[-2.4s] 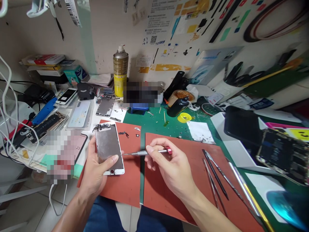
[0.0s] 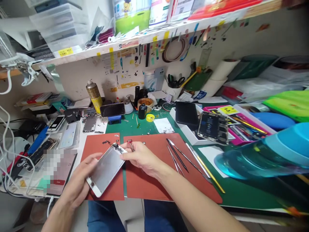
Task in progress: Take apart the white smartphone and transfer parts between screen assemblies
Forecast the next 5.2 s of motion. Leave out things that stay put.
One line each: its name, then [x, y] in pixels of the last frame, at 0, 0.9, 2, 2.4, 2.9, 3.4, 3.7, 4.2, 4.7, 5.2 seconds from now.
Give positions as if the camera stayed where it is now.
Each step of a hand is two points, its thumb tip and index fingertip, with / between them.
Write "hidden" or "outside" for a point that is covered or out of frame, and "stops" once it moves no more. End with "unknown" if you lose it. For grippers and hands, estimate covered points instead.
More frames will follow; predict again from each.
white phone screen assembly: [106, 170] [93, 160] [99, 163] [101, 164] [101, 164] [101, 164] [100, 164] [98, 163] [89, 156] [88, 157]
silver precision screwdriver with red cap: [131, 146] [130, 147] [126, 147] [120, 154] [119, 155] [118, 155] [117, 156] [119, 152] [118, 152] [115, 156]
left hand: [97, 160]/[101, 155] [89, 157]/[86, 151] unknown
right hand: [118, 157]/[117, 153] [126, 138]/[123, 145] [120, 146]/[131, 141] [113, 153]/[124, 147] [112, 154]/[123, 149] [112, 156]/[122, 150] [112, 157]/[121, 151] [114, 150]/[125, 145] [115, 150]/[123, 143] [111, 156]/[119, 150]

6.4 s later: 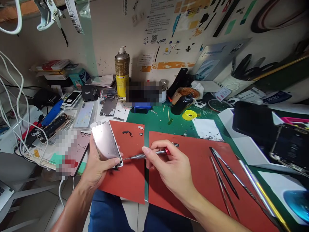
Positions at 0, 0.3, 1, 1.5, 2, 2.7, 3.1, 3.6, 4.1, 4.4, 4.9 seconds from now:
white phone screen assembly: [107, 144] [106, 145] [106, 144] [106, 143] [112, 149] [115, 152] [115, 152] [114, 151] [114, 151] [114, 152] [112, 151]
silver precision screwdriver with red cap: [146, 155] [146, 155] [145, 154] [159, 143] [159, 145] [146, 151] [146, 151] [146, 152] [145, 152] [145, 152] [147, 149]
left hand: [122, 160]/[95, 131] [122, 160]/[95, 131] [123, 161]/[95, 131] [114, 148]/[98, 130] [114, 149]/[105, 136] [124, 158]/[122, 158] [124, 158]/[123, 158] [124, 159]/[122, 159] [124, 158]/[122, 158] [124, 159]/[122, 158] [114, 150]/[102, 132]
right hand: [144, 149]/[150, 153] [145, 148]/[150, 152] [144, 147]/[149, 151] [157, 137]/[163, 140] [154, 139]/[161, 141] [145, 149]/[149, 146] [146, 150]/[149, 146] [144, 151]/[149, 148] [143, 150]/[148, 148] [143, 150]/[147, 148] [149, 146]/[153, 145]

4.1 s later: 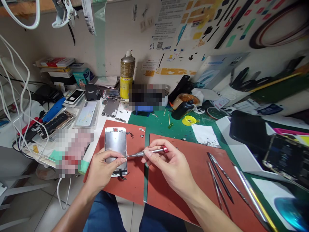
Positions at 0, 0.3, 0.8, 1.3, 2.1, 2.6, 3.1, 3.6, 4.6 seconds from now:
white phone screen assembly: [116, 151] [116, 151] [114, 150] [114, 158] stops
silver precision screwdriver with red cap: [148, 152] [148, 153] [149, 150] [150, 148] [149, 150] [153, 154] [152, 154] [152, 153] [160, 141]
left hand: [125, 158]/[123, 158] [125, 158]/[123, 158] [117, 149]/[104, 130] [120, 149]/[114, 138] [121, 152]/[115, 143] [124, 154]/[116, 145] [123, 154]/[116, 143] [123, 154]/[116, 144] [117, 147]/[103, 131]
right hand: [146, 151]/[150, 149] [146, 151]/[150, 149] [151, 147]/[155, 147] [152, 146]/[155, 145] [150, 148]/[154, 147] [151, 148]/[157, 151] [154, 147]/[157, 152] [155, 148]/[156, 149] [158, 137]/[163, 139]

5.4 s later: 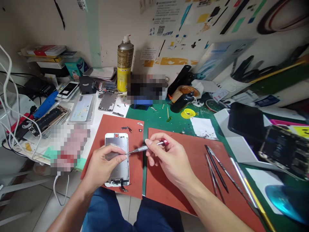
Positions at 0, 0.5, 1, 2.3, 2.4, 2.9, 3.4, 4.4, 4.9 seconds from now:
white phone screen assembly: [117, 159] [116, 159] [116, 159] [114, 169] [114, 169] stops
silver precision screwdriver with red cap: [148, 148] [149, 148] [150, 149] [153, 144] [151, 145] [149, 146] [152, 148] [154, 152] [154, 152]
left hand: [127, 155]/[125, 154] [127, 155]/[125, 155] [126, 155]/[124, 155] [119, 146]/[106, 147] [119, 146]/[105, 148] [121, 147]/[106, 150] [121, 148]/[106, 151] stops
right hand: [146, 140]/[150, 143] [148, 142]/[152, 144] [147, 144]/[152, 146] [155, 141]/[158, 140] [154, 142]/[157, 141] [151, 142]/[154, 142] [152, 148]/[156, 147] [155, 145]/[154, 142] [153, 145]/[154, 145]

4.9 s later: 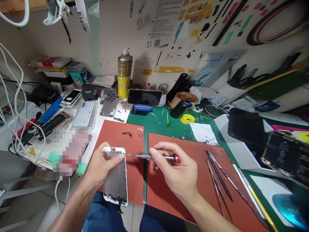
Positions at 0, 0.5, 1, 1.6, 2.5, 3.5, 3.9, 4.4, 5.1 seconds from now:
white phone screen assembly: [115, 176] [115, 177] [117, 174] [116, 161] [115, 162] [114, 163] [111, 155] [108, 146] [107, 146]
silver precision screwdriver with red cap: [153, 157] [153, 157] [158, 150] [152, 151] [150, 153] [148, 153] [154, 147] [150, 152] [147, 155]
left hand: [124, 154]/[109, 157] [124, 154]/[109, 158] [118, 157]/[115, 151] [122, 154]/[116, 141] [123, 155]/[115, 141] [121, 156]/[115, 145] [110, 145]/[107, 137] [120, 156]/[100, 130] [122, 159]/[94, 131]
right hand: [152, 150]/[153, 150] [148, 150]/[153, 150] [156, 144]/[159, 143] [149, 145]/[153, 146] [148, 149]/[153, 152] [144, 148]/[149, 149] [153, 142]/[157, 143] [148, 147]/[153, 148] [145, 150]/[149, 151]

